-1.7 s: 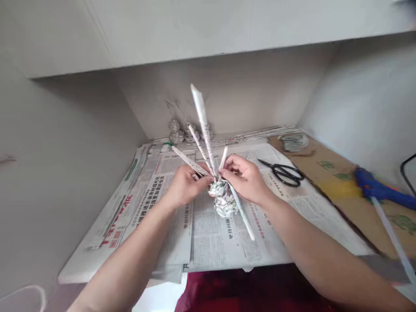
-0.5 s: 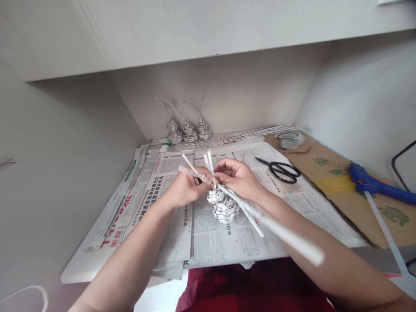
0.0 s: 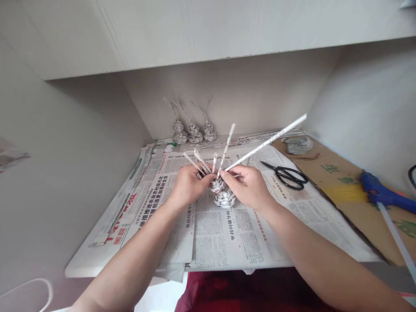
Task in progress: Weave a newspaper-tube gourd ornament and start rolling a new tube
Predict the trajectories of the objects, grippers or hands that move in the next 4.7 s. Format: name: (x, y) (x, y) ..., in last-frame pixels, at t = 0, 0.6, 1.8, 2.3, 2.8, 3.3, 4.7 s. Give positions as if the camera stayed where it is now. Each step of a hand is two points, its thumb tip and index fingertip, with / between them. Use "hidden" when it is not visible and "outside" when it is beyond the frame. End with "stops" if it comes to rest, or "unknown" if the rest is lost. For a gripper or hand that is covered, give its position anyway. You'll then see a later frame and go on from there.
left hand: (216, 175)/(216, 172) (218, 172)/(217, 171) (220, 175)/(215, 170) (222, 180)/(218, 177) (223, 182)/(217, 182) (220, 177)/(216, 178) (224, 181)/(219, 182)
right hand: (221, 173)/(220, 179) (222, 177)/(220, 177) (223, 173)/(221, 173) (227, 179)/(221, 175) (230, 182)/(229, 180) (231, 176)/(234, 182) (244, 170)/(245, 176)

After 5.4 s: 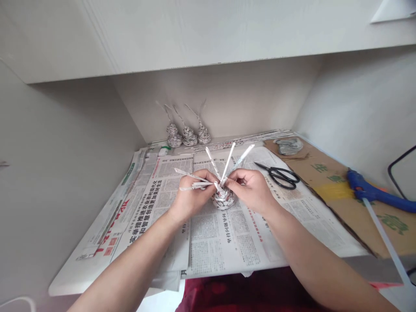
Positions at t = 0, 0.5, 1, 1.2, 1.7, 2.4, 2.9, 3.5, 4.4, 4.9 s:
left hand: (218, 185)/(217, 187) (222, 186)/(223, 178) (221, 185)/(221, 176) (222, 185)/(221, 176) (220, 184)/(220, 183) (220, 188)/(223, 192) (223, 188)/(216, 181) (226, 190)/(222, 186) (222, 186)/(220, 186) (213, 182)/(215, 180)
right hand: (224, 180)/(226, 186) (220, 184)/(225, 184) (224, 181)/(227, 181) (224, 183)/(221, 179) (224, 178)/(225, 180) (222, 179)/(226, 181) (221, 183)/(224, 182) (220, 185)/(227, 176) (228, 188)/(225, 192) (236, 183)/(233, 183)

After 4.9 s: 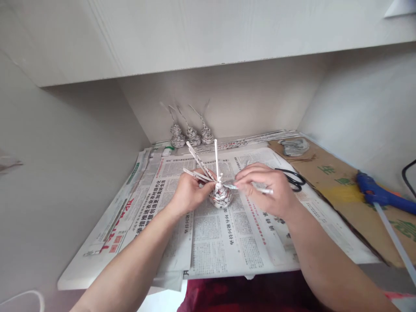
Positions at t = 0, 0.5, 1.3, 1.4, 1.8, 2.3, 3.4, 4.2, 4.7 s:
left hand: (216, 183)/(218, 181) (216, 185)/(219, 184) (218, 188)/(224, 188) (218, 187)/(225, 189) (218, 187)/(227, 189) (222, 188)/(227, 188) (221, 183)/(220, 182) (223, 182)/(225, 182) (221, 183)/(225, 182)
right hand: (239, 185)/(236, 184) (226, 187)/(225, 192) (230, 184)/(226, 187) (230, 183)/(227, 188) (226, 180)/(230, 184) (229, 178)/(237, 182) (228, 174)/(233, 177) (221, 174)/(226, 174) (218, 178)/(223, 169)

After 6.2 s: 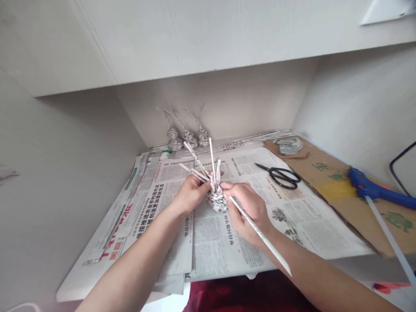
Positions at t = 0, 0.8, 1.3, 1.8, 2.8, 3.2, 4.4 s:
woven newspaper gourd with loose tube ends: (218, 198) (217, 199) (217, 201) (216, 200) (219, 199) (218, 199) (208, 203)
left hand: (221, 183)/(223, 178) (218, 179)/(211, 180) (218, 188)/(219, 179) (214, 177)/(210, 177) (218, 184)/(215, 183) (216, 184)/(212, 183) (209, 184)/(212, 175)
right hand: (230, 198)/(222, 197) (227, 192)/(228, 194) (228, 192)/(229, 194) (224, 199)/(221, 200) (228, 192)/(228, 195) (228, 186)/(228, 189) (210, 205)/(212, 186)

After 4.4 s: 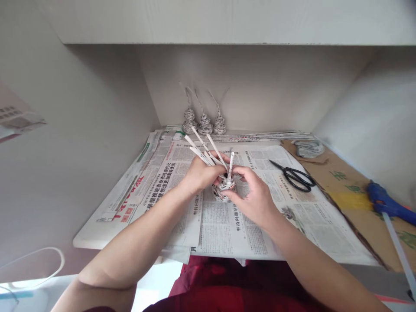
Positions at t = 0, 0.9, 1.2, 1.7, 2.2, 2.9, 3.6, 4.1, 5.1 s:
woven newspaper gourd with loose tube ends: (224, 188) (227, 184) (226, 189) (240, 180) (240, 182) (231, 186) (230, 188) (241, 181) (234, 167)
left hand: (228, 170)/(232, 162) (226, 172)/(234, 165) (227, 172)/(232, 163) (234, 172)/(237, 165) (235, 181)/(239, 172) (234, 170)/(231, 166) (226, 179)/(231, 178) (241, 166)/(249, 164) (226, 145)/(219, 144)
right hand: (225, 190)/(231, 172) (221, 188)/(228, 172) (220, 194)/(230, 174) (227, 189)/(240, 168) (224, 191)/(237, 174) (222, 192)/(231, 174) (218, 197)/(230, 186) (228, 185)/(233, 173) (292, 144)/(253, 153)

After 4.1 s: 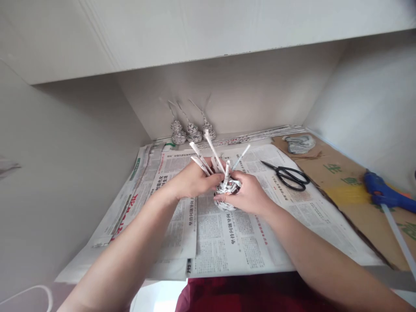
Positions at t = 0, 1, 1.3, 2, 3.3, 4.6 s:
woven newspaper gourd with loose tube ends: (227, 193) (218, 180) (222, 184) (237, 171) (229, 189) (219, 189)
left hand: (223, 180)/(232, 176) (206, 159)/(200, 159) (222, 162)/(217, 161) (240, 196)/(248, 187) (229, 180)/(231, 177) (217, 170)/(218, 170)
right hand: (216, 198)/(221, 184) (272, 150)/(237, 161) (225, 187)/(219, 175) (230, 182)/(233, 161) (228, 181)/(225, 181) (229, 183)/(224, 181)

